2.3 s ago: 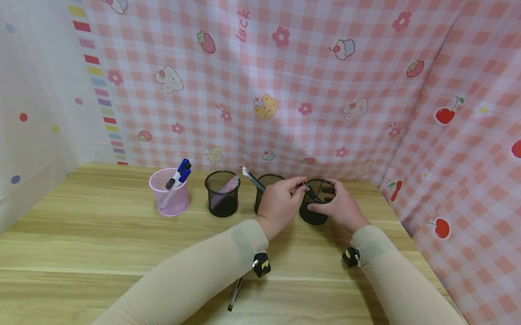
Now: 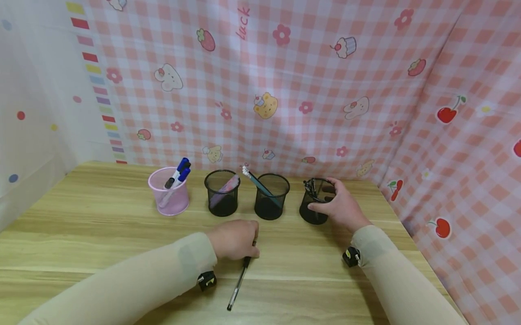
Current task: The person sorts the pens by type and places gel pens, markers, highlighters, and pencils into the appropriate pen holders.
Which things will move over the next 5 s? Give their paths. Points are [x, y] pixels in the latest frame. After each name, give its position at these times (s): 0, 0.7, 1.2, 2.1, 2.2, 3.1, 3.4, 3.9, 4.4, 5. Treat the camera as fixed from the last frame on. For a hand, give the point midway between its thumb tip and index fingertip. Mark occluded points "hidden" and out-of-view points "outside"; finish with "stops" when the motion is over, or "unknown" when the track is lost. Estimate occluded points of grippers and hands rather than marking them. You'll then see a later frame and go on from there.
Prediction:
black gel pen with clear barrel: [242, 276] [239, 272] [238, 272] [237, 272] [237, 271] [270, 231] [286, 207] [301, 181] [303, 181] [305, 184]
left hand: [255, 244] [256, 245] [257, 245] [256, 245] [256, 245] [274, 202] [280, 185] [288, 167] [291, 167] [293, 170]

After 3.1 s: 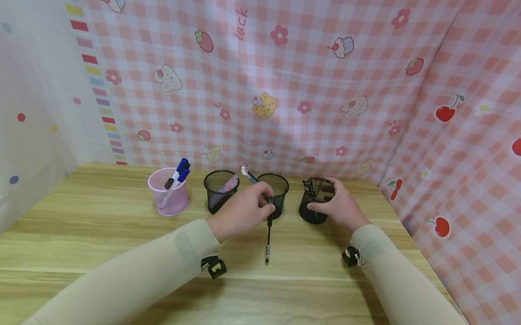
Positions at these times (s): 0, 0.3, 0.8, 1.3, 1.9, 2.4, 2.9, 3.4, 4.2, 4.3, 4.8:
black gel pen with clear barrel: [269, 231] [285, 207] [300, 181] [302, 181] [304, 184] [305, 184] [308, 187] [309, 190] [313, 193] stops
left hand: [273, 202] [279, 184] [287, 167] [289, 167] [291, 169] [293, 169] [295, 172] [297, 174] [303, 179] stops

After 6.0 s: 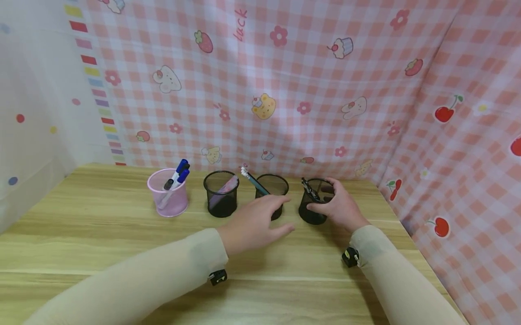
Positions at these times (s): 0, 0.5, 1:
left hand: [290, 209] [257, 219] unknown

